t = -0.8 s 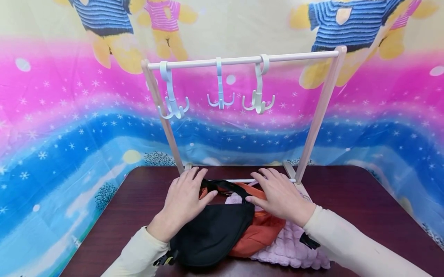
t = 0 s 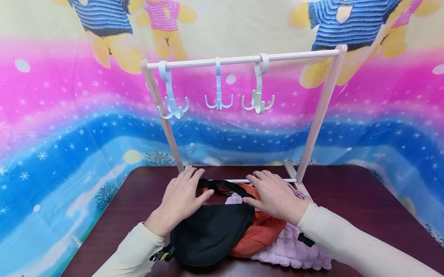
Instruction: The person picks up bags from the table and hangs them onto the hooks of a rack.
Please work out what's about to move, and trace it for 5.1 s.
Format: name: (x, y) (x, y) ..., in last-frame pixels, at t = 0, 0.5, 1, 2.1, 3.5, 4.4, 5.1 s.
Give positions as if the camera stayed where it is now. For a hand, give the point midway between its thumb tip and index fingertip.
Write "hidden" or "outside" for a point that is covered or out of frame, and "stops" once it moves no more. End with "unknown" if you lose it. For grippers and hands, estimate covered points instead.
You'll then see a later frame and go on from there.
left hand: (210, 181) (208, 182) (205, 181) (203, 181) (198, 183) (199, 185) (202, 185)
right hand: (248, 189) (249, 190) (249, 190) (247, 191) (248, 197) stops

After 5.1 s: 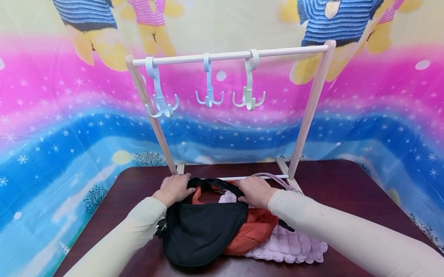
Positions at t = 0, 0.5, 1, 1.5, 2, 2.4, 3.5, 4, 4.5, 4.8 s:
left hand: (194, 184) (195, 184) (195, 186) (193, 186) (191, 187) (189, 186) (185, 185) (184, 183) (181, 181) (181, 180)

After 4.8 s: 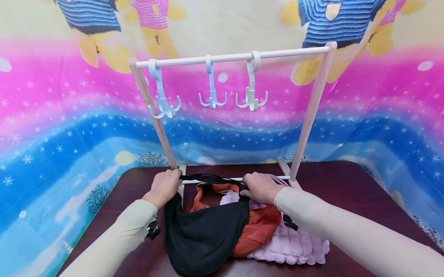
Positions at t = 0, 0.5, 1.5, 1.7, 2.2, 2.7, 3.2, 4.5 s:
left hand: (183, 180) (182, 179) (181, 177) (181, 177) (181, 177) (181, 175) (180, 173) (178, 171)

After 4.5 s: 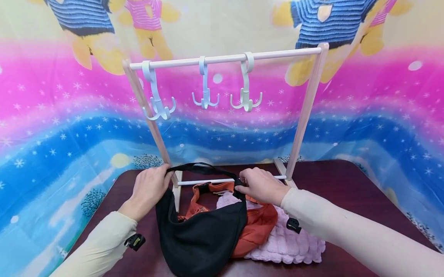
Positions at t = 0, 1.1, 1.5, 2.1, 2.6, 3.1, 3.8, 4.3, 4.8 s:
black crescent shoulder bag: (200, 238) (200, 238) (199, 237) (198, 236) (197, 236) (196, 234) (195, 231) stops
left hand: (174, 173) (174, 171) (173, 170) (172, 167) (170, 166) (169, 163) (167, 159) (166, 158) (166, 156)
right hand: (242, 190) (241, 190) (241, 188) (238, 185) (237, 184) (236, 182) (235, 179) stops

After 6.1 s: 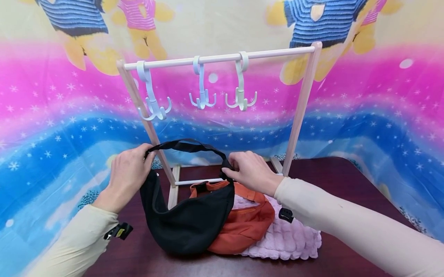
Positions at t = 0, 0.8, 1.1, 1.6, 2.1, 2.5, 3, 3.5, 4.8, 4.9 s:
black crescent shoulder bag: (188, 224) (186, 220) (185, 219) (183, 217) (180, 215) (178, 212) (176, 206) (174, 197) (168, 192) (168, 192)
left hand: (156, 151) (152, 147) (151, 146) (149, 143) (146, 142) (144, 140) (141, 136) (139, 132) (136, 119) (135, 120)
right hand: (230, 171) (229, 167) (227, 165) (226, 163) (222, 160) (222, 157) (219, 152) (215, 146) (208, 136) (209, 135)

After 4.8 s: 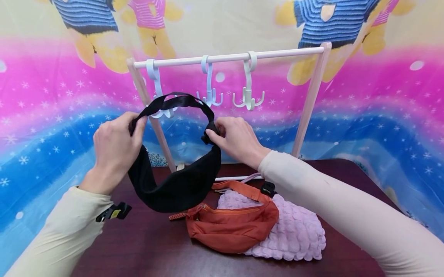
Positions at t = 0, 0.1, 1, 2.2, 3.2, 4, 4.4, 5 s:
black crescent shoulder bag: (175, 189) (175, 189) (170, 190) (171, 195) (171, 197) (172, 199) stops
left hand: (145, 117) (144, 117) (143, 117) (147, 127) (149, 129) (149, 135) (151, 136) (151, 138)
right hand: (216, 135) (216, 134) (207, 133) (205, 138) (205, 139) (205, 144) (205, 146) (206, 148)

